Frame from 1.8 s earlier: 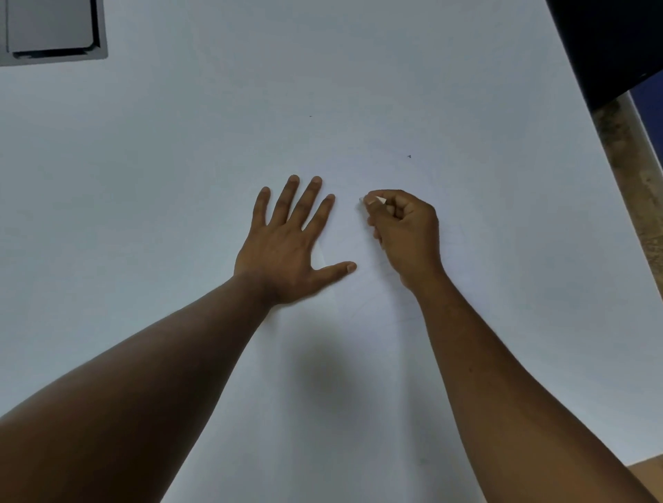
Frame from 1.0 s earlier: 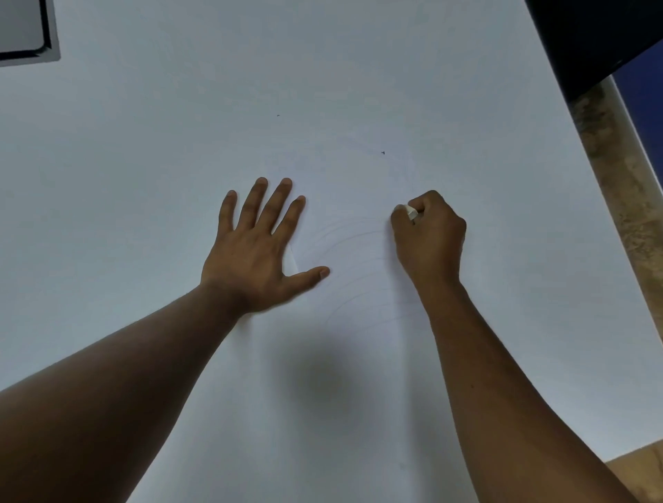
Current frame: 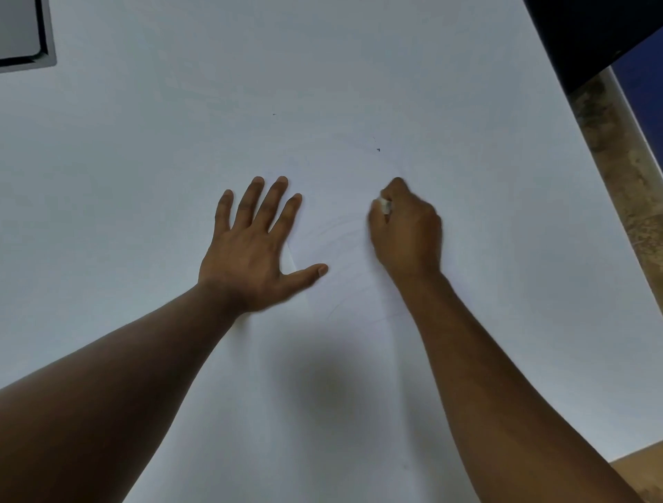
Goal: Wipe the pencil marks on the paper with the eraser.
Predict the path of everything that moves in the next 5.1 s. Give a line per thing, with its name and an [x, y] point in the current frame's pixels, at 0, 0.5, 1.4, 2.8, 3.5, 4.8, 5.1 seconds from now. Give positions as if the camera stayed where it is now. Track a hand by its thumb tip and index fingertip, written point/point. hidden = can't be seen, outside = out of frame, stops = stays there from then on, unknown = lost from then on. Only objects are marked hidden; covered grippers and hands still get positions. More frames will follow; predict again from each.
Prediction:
small white eraser: [384, 206] [339, 218] [358, 217] [309, 235] [307, 240] [405, 219] [452, 207]
right hand: [380, 201]/[384, 203] [335, 213]/[340, 216] [360, 217]/[359, 220] [306, 231]/[307, 230] [307, 244]/[309, 244] [401, 217]/[406, 224] [448, 205]/[449, 208]

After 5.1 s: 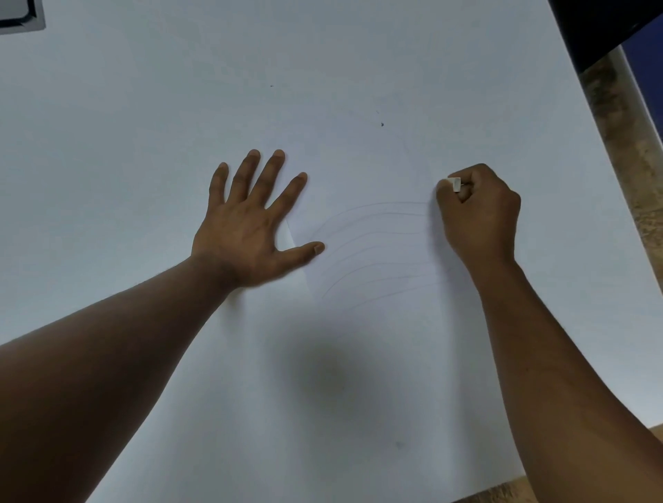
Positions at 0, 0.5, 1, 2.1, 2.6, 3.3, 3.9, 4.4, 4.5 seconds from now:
small white eraser: [454, 185] [308, 216] [335, 190] [433, 147] [404, 166] [430, 162] [415, 162] [429, 152] [424, 161]
left hand: [320, 239]/[299, 169] [318, 239]/[294, 166] [320, 240]/[292, 165] [321, 240]/[292, 166] [309, 216]/[284, 160] [431, 150]/[430, 162] [383, 153]/[388, 126] [346, 229]/[317, 173] [356, 239]/[320, 174]
right hand: [449, 182]/[450, 186] [298, 212]/[300, 205] [333, 189]/[331, 188] [430, 149]/[428, 159] [412, 168]/[399, 169] [438, 159]/[413, 177] [433, 159]/[406, 167] [436, 160]/[428, 149] [418, 168]/[416, 160]

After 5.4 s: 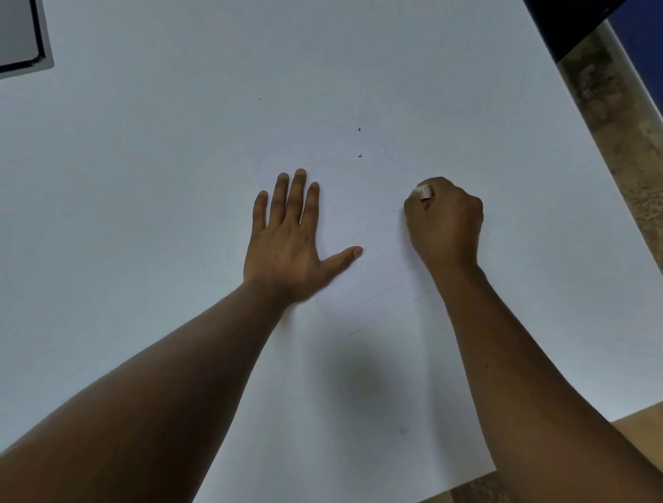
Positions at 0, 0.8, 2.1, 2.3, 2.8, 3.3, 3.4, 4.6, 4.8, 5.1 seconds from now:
small white eraser: [424, 192] [356, 194] [368, 203] [434, 181] [378, 207] [312, 238] [332, 220] [334, 240] [414, 197] [360, 222]
left hand: [357, 242]/[310, 179] [355, 243]/[311, 178] [355, 242]/[310, 179] [356, 242]/[309, 178] [339, 235]/[294, 170] [335, 269]/[294, 200] [340, 269]/[293, 198] [339, 268]/[293, 198] [341, 268]/[294, 196] [341, 269]/[308, 198]
right hand: [422, 195]/[419, 201] [358, 193]/[356, 196] [368, 204]/[369, 203] [436, 181]/[432, 186] [376, 207]/[372, 207] [306, 237]/[308, 243] [332, 218]/[334, 219] [331, 238]/[333, 238] [412, 195]/[413, 197] [356, 219]/[358, 219]

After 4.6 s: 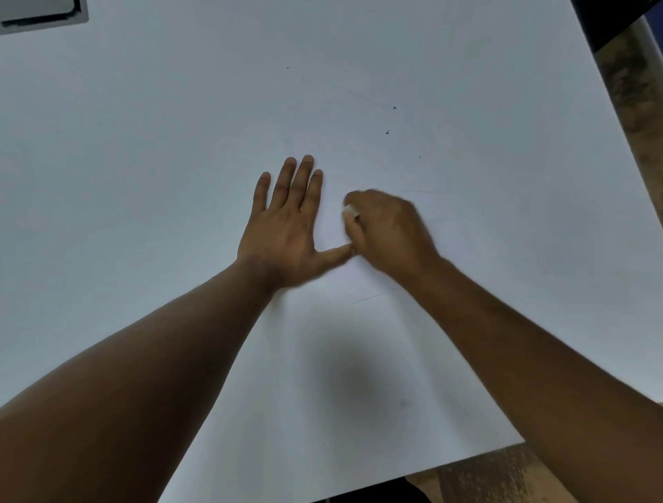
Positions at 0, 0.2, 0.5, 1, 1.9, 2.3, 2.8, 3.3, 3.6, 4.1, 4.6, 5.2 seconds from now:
small white eraser: [351, 212] [436, 175] [379, 195] [445, 187] [332, 216] [402, 180] [368, 176] [369, 194] [332, 215] [411, 191] [437, 188] [463, 189]
white paper sheet with pencil marks: [375, 188] [376, 188] [375, 189] [373, 189] [372, 189] [372, 188] [381, 172] [368, 176] stops
left hand: [354, 239]/[314, 168] [357, 240]/[315, 166] [356, 240]/[329, 168] [356, 240]/[327, 168] [353, 243]/[320, 170] [357, 243]/[321, 167] [340, 236]/[312, 162] [343, 245]/[323, 163] stops
right hand: [349, 208]/[350, 210] [434, 173]/[434, 176] [375, 191]/[377, 193] [440, 185]/[436, 191] [328, 213]/[327, 216] [397, 180]/[395, 179] [366, 176]/[361, 178] [366, 196]/[358, 195] [323, 220]/[325, 214] [405, 187]/[404, 193] [433, 184]/[431, 190] [457, 183]/[455, 192]

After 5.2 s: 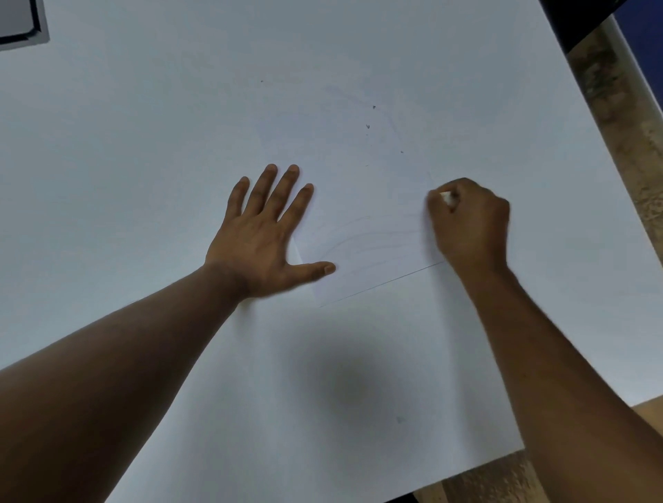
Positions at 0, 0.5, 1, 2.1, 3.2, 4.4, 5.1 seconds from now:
small white eraser: [446, 197] [384, 209] [386, 209] [311, 238] [419, 203] [345, 230] [315, 246]
left hand: [332, 259]/[306, 179] [328, 250]/[306, 179] [328, 251]/[306, 180] [325, 255]/[302, 180] [329, 256]/[310, 183] [330, 266]/[312, 181] [326, 276]/[311, 183]
right hand: [439, 192]/[438, 200] [375, 200]/[380, 212] [377, 203]/[379, 216] [310, 232]/[308, 237] [415, 200]/[417, 202] [340, 226]/[342, 222] [310, 243]/[309, 241]

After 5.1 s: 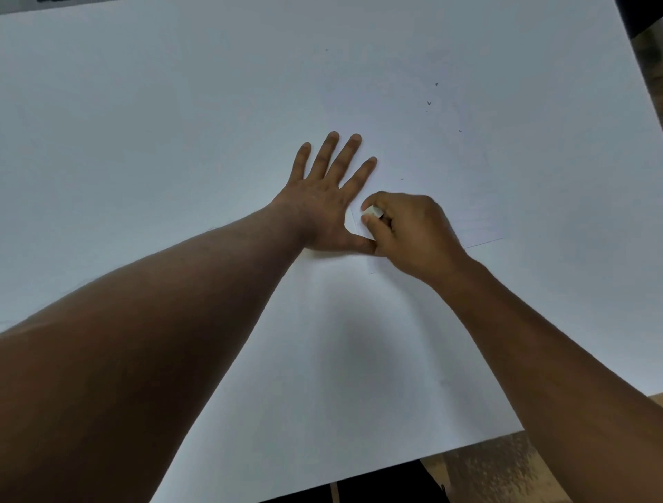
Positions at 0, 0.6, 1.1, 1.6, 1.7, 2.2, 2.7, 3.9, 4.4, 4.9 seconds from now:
small white eraser: [373, 213] [455, 189] [483, 188] [467, 193] [502, 193] [491, 209] [486, 199] [494, 155] [439, 198] [412, 204]
left hand: [383, 242]/[371, 153] [385, 245]/[369, 152] [387, 245]/[370, 152] [388, 244]/[369, 153] [389, 245]/[371, 153] [398, 228]/[372, 146] [400, 226]/[369, 161] [397, 230]/[376, 163] stops
right hand: [370, 209]/[366, 208] [452, 186]/[451, 193] [481, 184]/[482, 193] [465, 191]/[468, 197] [497, 191]/[498, 195] [493, 208]/[484, 204] [484, 199]/[480, 195] [495, 153]/[488, 148] [438, 202]/[435, 193] [409, 204]/[410, 196]

